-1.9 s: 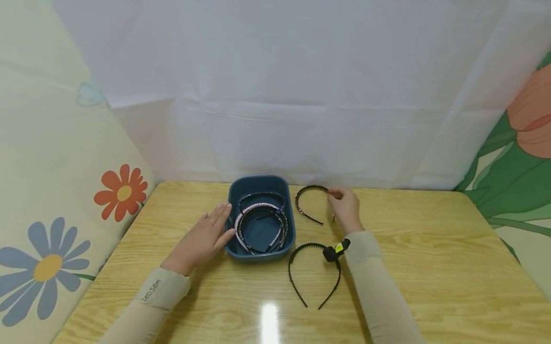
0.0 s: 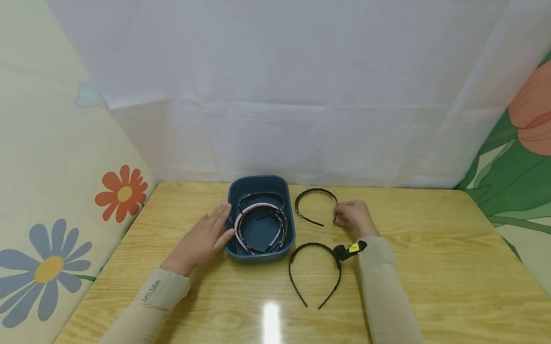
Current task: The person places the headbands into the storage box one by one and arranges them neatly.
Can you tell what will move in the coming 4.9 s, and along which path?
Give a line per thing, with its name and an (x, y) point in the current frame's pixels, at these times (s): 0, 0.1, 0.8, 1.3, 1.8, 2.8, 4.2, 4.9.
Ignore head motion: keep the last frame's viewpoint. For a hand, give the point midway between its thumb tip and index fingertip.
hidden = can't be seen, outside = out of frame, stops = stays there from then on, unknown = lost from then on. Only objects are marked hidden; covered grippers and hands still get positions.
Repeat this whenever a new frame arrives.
dark toothed headband with pinkish beads: (316, 205) (315, 206) (314, 199) (312, 195) (313, 190) (285, 186) (262, 199) (262, 208)
right hand: (316, 206) (316, 206) (315, 202) (314, 196) (314, 191) (288, 193) (261, 200) (271, 204)

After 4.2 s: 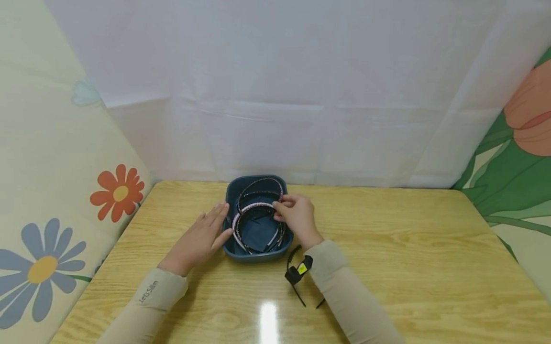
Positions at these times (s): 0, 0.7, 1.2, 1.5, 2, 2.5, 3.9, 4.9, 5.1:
black toothed headband: (308, 272) (308, 272) (308, 272) (308, 272) (308, 272) (312, 272) (318, 255) (302, 228) (295, 224)
right hand: (259, 200) (269, 204) (282, 214) (289, 224) (297, 231) (299, 242) (308, 228) (299, 206) (294, 203)

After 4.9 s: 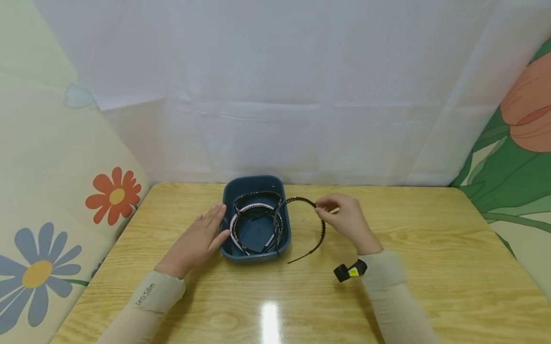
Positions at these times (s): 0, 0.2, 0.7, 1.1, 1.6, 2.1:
black toothed headband: (300, 228) (293, 224) (277, 212) (260, 205) stops
right hand: (297, 206) (291, 203) (278, 195) (265, 192) (258, 190) (259, 188)

